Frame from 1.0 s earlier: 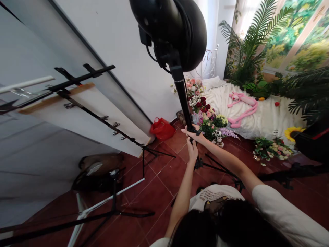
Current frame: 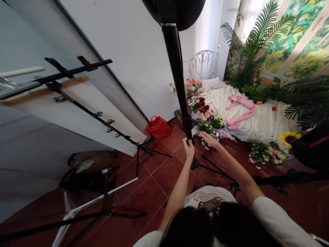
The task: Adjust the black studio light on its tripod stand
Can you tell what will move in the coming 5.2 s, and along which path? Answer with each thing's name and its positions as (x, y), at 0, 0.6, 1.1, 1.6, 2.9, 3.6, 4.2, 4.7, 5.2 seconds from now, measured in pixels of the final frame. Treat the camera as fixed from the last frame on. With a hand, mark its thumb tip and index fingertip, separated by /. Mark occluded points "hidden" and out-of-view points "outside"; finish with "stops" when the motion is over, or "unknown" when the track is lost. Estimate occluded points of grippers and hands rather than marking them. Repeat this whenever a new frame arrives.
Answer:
black round-reflector studio light on stand: (176, 69) (178, 70) (180, 70) (181, 71) (188, 121) stops
black red-striped LED light on stand: (315, 148) (315, 148) (315, 148) (315, 148) outside outside outside outside outside
right hand: (198, 135)/(196, 134) (191, 133)/(198, 137) (196, 135)/(193, 138) (193, 132)/(197, 137) (264, 179)/(264, 180) (284, 190)/(280, 198) (282, 196)/(289, 204) (286, 166)/(302, 168) (297, 162)/(308, 167)

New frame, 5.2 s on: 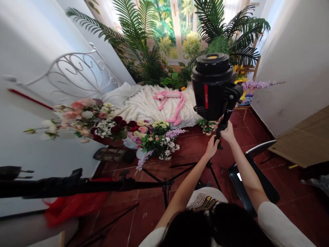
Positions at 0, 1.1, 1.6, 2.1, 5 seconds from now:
black round-reflector studio light on stand: (51, 187) (51, 187) (51, 187) (51, 187) outside
black red-striped LED light on stand: (214, 91) (223, 63) (223, 63) (222, 63) hidden
left hand: (218, 139)/(219, 136) (218, 138)/(218, 135) (217, 138)/(218, 135) (218, 138)/(219, 136) (117, 171)/(119, 179)
right hand: (212, 125)/(219, 122) (218, 149)/(224, 153) (223, 144)/(224, 153) (218, 148)/(224, 151) unknown

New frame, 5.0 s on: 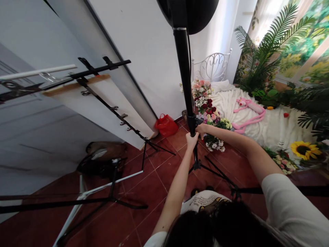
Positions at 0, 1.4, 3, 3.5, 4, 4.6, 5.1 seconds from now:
black round-reflector studio light on stand: (185, 72) (182, 71) (185, 70) (187, 82) stops
left hand: (199, 132)/(196, 137) (197, 131)/(196, 136) (199, 132)/(197, 135) (200, 141)/(196, 137) unknown

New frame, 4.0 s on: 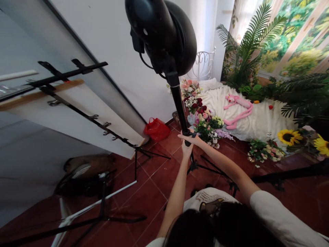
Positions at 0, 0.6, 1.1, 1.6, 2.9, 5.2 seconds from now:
black round-reflector studio light on stand: (174, 84) (175, 83) (175, 83) (175, 83) (176, 82) (188, 115)
right hand: (176, 136)/(179, 134) (193, 137)/(192, 138) (193, 136)/(194, 133) (191, 134)/(192, 133) (192, 133)/(192, 136) (285, 185)/(277, 193)

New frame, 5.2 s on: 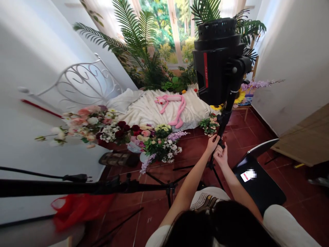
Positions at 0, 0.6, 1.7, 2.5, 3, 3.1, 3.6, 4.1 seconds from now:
black red-striped LED light on stand: (219, 67) (218, 66) (214, 98) (211, 103) (213, 102) (213, 101) stops
right hand: (224, 143)/(224, 151) (223, 140)/(229, 132) (213, 129)/(218, 126) (213, 130)/(218, 128) (218, 148)/(226, 144) (219, 149)/(226, 150) (224, 143)/(225, 154) (221, 148)/(227, 151)

